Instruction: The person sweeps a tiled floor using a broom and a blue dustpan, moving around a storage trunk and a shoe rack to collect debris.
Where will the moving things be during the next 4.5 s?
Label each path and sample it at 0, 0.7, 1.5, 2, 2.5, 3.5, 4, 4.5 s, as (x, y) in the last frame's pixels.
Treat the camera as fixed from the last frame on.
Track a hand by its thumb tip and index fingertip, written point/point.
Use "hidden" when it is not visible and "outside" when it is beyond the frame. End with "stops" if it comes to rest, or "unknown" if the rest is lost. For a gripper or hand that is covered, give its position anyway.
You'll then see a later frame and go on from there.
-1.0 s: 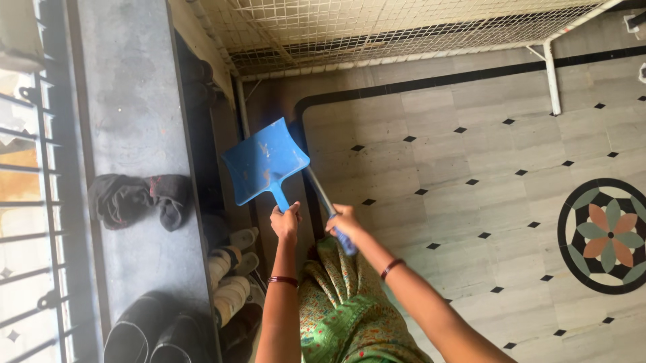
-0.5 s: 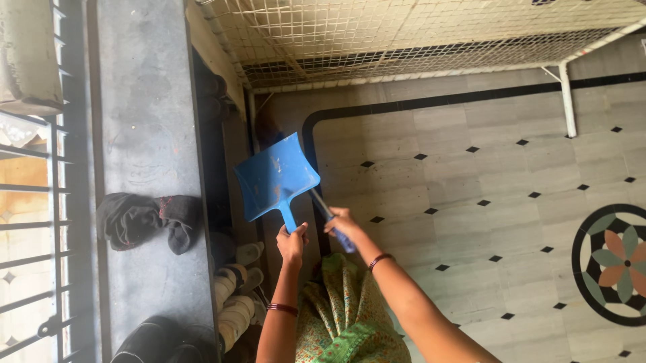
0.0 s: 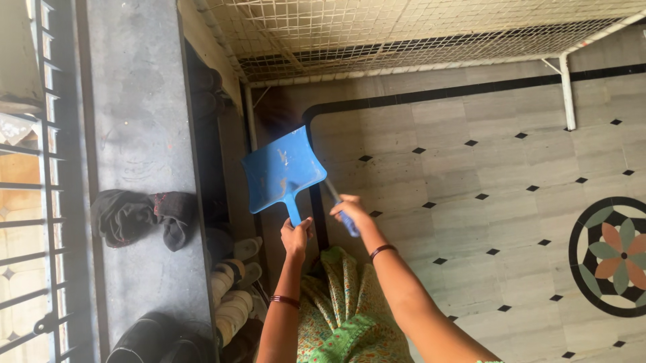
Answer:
blue plastic dustpan: (284, 172) (329, 151) (382, 136) (412, 141) (420, 161) (402, 211) (424, 216) (460, 231)
grass broom with blue and grey handle: (329, 186) (368, 172) (461, 139) (457, 159) (504, 184) (502, 241) (418, 274) (519, 276)
left hand: (309, 219)/(306, 223) (351, 200)/(346, 204) (400, 185)/(394, 189) (419, 193)/(411, 196) (425, 212)/(417, 213) (400, 266)/(394, 266) (422, 272)/(415, 270) (455, 288)/(446, 284)
right hand: (334, 211)/(337, 201) (380, 207)/(378, 193) (430, 195)/(435, 190) (461, 220)/(461, 215) (466, 224)/(473, 226) (478, 284)/(482, 287) (430, 314)/(429, 287) (526, 341)/(527, 333)

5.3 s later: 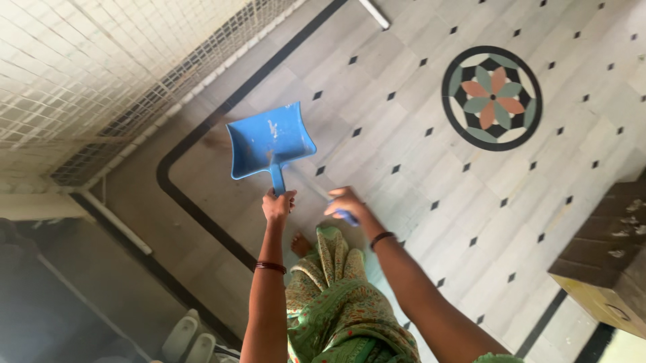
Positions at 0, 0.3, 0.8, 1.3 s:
blue plastic dustpan: (271, 142) (243, 137) (245, 98) (244, 78)
grass broom with blue and grey handle: (299, 177) (340, 124) (263, 145) (300, 47)
left hand: (293, 192)/(288, 193) (267, 185)/(264, 187) (262, 148)/(260, 151) (261, 124)/(257, 127)
right hand: (327, 212)/(328, 195) (353, 167)/(357, 167) (287, 178)/(282, 165) (314, 95)/(316, 94)

